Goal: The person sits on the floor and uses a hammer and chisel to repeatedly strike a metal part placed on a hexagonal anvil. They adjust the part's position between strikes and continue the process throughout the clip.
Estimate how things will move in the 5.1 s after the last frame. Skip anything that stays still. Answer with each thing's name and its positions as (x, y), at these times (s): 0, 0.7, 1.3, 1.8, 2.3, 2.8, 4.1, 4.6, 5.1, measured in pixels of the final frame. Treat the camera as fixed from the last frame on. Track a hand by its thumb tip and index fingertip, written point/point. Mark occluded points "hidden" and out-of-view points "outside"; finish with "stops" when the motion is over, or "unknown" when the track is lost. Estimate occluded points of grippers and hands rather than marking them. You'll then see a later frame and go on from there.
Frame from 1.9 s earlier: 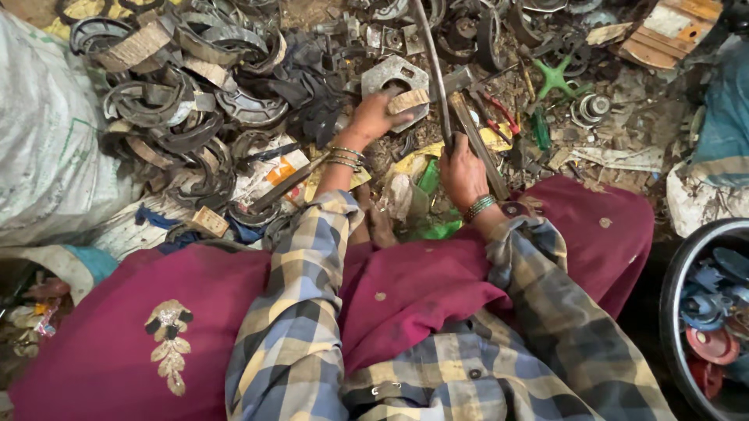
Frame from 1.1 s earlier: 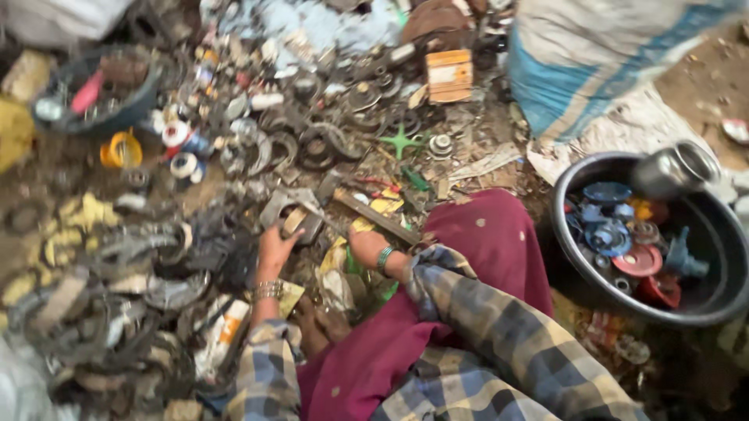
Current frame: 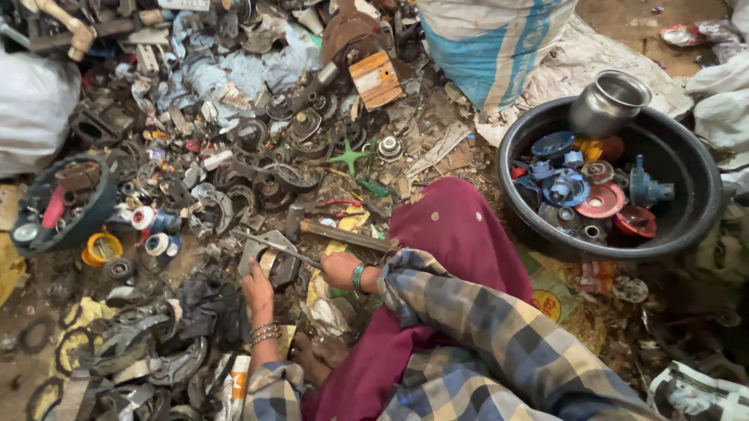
long curved metal blade: (284, 250) (267, 239) (310, 186) (341, 170) (335, 176) (319, 196) (343, 185) (322, 203) (330, 228)
brake shoe with tan lining: (268, 262) (278, 261) (304, 232) (312, 235) (318, 238) (321, 240) (318, 244) (318, 245) (316, 250)
left hand: (273, 256)/(271, 252) (273, 251)/(276, 248) (276, 222)/(292, 243) (286, 228)/(301, 248) (294, 230)/(309, 253) (296, 232)/(308, 255) (298, 236)/(308, 260) (291, 241)/(307, 263) (289, 244)/(303, 268)
right hand: (321, 273)/(326, 262) (327, 267)/(326, 254) (355, 238)/(356, 221) (361, 230)/(365, 217) (358, 230)/(361, 215) (353, 240)/(356, 223) (357, 235)/(357, 218) (358, 241)/(357, 228) (354, 254)/(358, 238)

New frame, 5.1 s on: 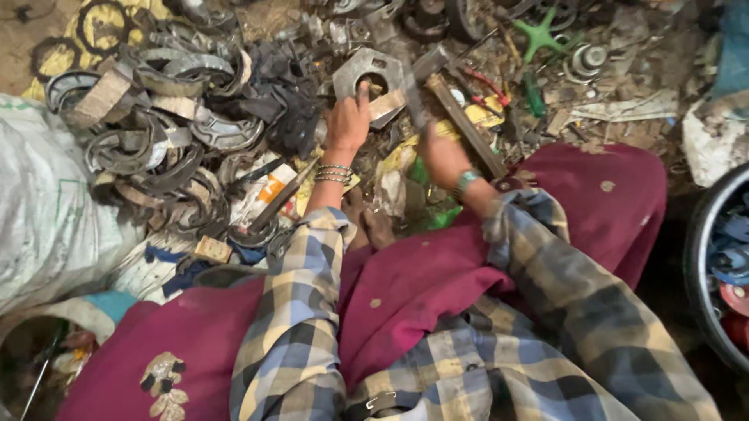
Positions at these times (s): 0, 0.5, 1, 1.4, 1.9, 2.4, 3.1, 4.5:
long curved metal blade: (412, 94) (410, 64) (404, 88) (497, 55) (453, 59) (468, 51) (419, 84) (410, 87)
brake shoe with tan lining: (384, 105) (381, 101) (383, 100) (393, 102) stops
left hand: (366, 79)/(358, 112) (361, 77)/(346, 90) (366, 77)/(356, 100) (376, 80)/(370, 101) (378, 78)/(371, 96) (381, 82)/(375, 100) (385, 71)/(377, 85) (383, 79)/(378, 92)
right hand: (415, 136)/(429, 123) (422, 139)/(437, 129) (424, 148)/(438, 138) (444, 125)/(456, 117) (445, 141)/(455, 129) (453, 137)/(465, 117) (436, 153)/(448, 132) (438, 139)/(449, 125)

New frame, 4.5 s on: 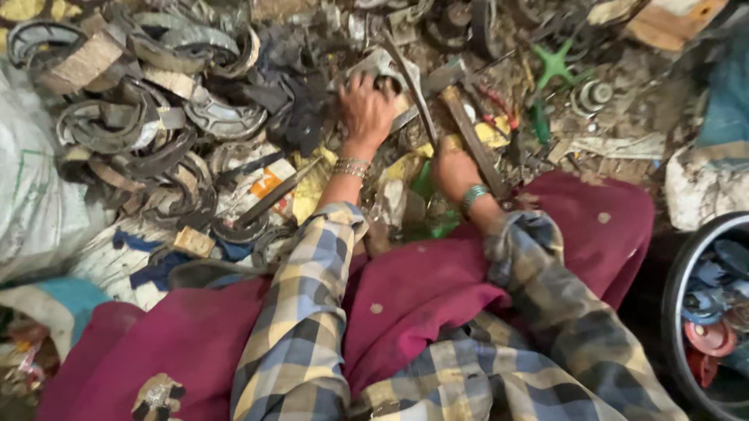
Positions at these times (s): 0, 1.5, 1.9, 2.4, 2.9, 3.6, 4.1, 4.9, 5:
long curved metal blade: (413, 91) (419, 78) (411, 84) (412, 79) (437, 55) (406, 93) stops
brake shoe with tan lining: (401, 105) (402, 105) (400, 109) (400, 107) (399, 97) (386, 97) stops
left hand: (389, 79)/(381, 91) (395, 79)/(382, 92) (392, 83)/(380, 96) (395, 80)/(380, 92) (397, 66)/(376, 97) (382, 63)/(367, 91) stops
right hand: (434, 147)/(447, 134) (437, 144)/(450, 130) (440, 143)/(450, 127) (441, 144)/(447, 128) (427, 137)/(441, 128) (415, 152)/(430, 146) (419, 157)/(429, 147) (418, 154)/(430, 144) (414, 152)/(431, 142)

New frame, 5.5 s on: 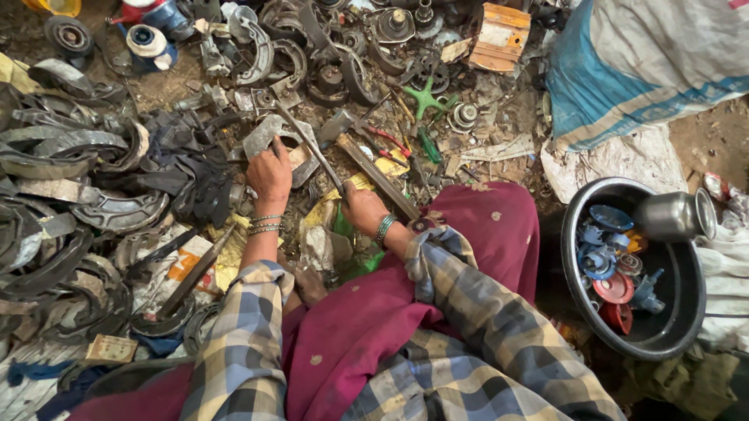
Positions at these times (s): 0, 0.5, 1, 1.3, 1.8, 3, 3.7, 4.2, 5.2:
long curved metal blade: (312, 147) (313, 144) (323, 137) (344, 115) (319, 137) (432, 105) (325, 135) (339, 119) (339, 106)
left hand: (278, 129)/(277, 156) (277, 125)/(276, 152) (283, 121)/(283, 149) (286, 126)/(285, 156) (286, 128)/(286, 156) (289, 134)/(287, 160) (292, 133)/(289, 159) (289, 130)/(289, 158) (295, 135)/(289, 147)
right hand: (337, 199)/(347, 188) (334, 197)/(346, 181) (347, 188)/(355, 179) (348, 183)/(356, 175) (350, 185)/(356, 173) (375, 165)/(380, 161) (346, 187)/(354, 167) (352, 176)/(362, 166) (352, 177)/(362, 169)

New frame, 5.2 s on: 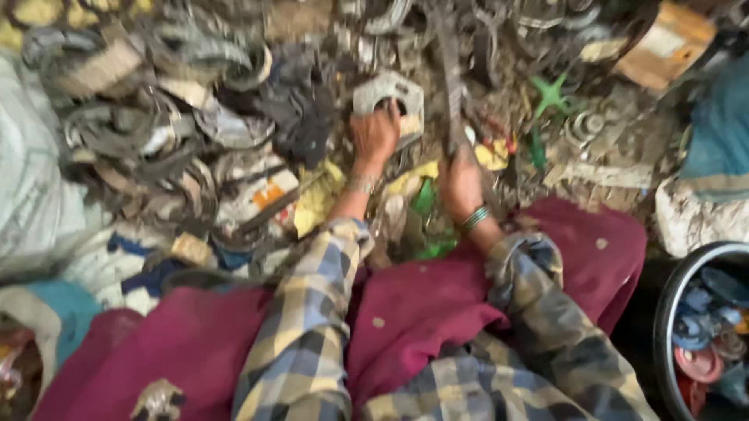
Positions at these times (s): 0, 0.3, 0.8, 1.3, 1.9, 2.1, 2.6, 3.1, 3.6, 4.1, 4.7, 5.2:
long curved metal blade: (452, 82) (434, 127) (423, 112) (439, 111) (435, 108) (473, 90) (493, 121) (486, 124) (482, 122) (461, 143) stops
brake shoe with tan lining: (406, 125) (406, 127) (400, 128) (398, 127) (398, 126) (397, 123) (391, 71) hidden hidden hidden hidden hidden
dark curved brake shoe: (487, 56) (487, 56) (487, 56) (487, 56) (487, 56) (487, 56) (487, 56) (487, 56) (487, 56) (502, 46) (528, 71) (498, 113)
left hand: (399, 100)/(386, 110) (394, 99)/(385, 127) (395, 99)/(384, 126) (392, 99)/(378, 134) (387, 98)/(375, 126) (388, 95)/(376, 122) (411, 53)/(392, 89) (166, 6)/(152, 24) (261, 9)/(223, 1) unknown
right hand: (440, 159)/(452, 153) (439, 161)/(446, 157) (423, 165)/(435, 148) (432, 158)/(447, 146) (428, 161)/(444, 157) (442, 147)/(457, 145) (476, 128)/(490, 121) (473, 134)/(502, 114) (472, 127)/(485, 107) (485, 66)/(524, 34) (526, 74)/(539, 60) (530, 120)/(517, 114)

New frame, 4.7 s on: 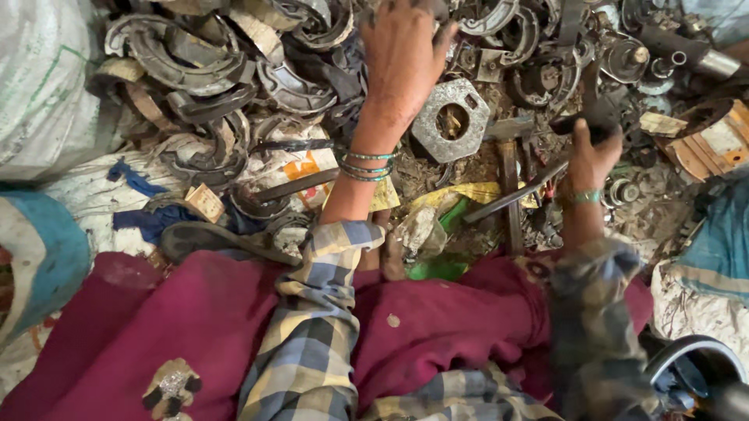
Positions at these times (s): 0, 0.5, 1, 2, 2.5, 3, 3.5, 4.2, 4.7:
long curved metal blade: (548, 173) (548, 173) (548, 173) (536, 166) (600, 173) (593, 180) stops
dark curved brake shoe: (589, 120) (561, 158) (566, 163) (442, 112) (450, 113) (453, 111) (461, 111) (460, 112) (455, 125)
wooden-handled hammer: (510, 185) (510, 185) (510, 185) (510, 185) (510, 185) (530, 180) (536, 176) (588, 168) (553, 171)
left hand: (454, 25)/(438, 19) (523, 182)/(525, 136) (517, 192)/(527, 152) (431, 145)/(426, 126) (434, 148)/(424, 125) (436, 139)/(432, 121) (451, 139)/(446, 109) (457, 140)/(448, 109) (448, 151)/(440, 125)
right hand: (580, 120)/(596, 111) (576, 169)/(565, 159) (564, 172)/(560, 157) (506, 162)/(509, 160) (595, 172)/(597, 168) (472, 180)/(504, 167) (483, 176)/(518, 161) (514, 163)/(513, 159) (502, 173)/(496, 171)

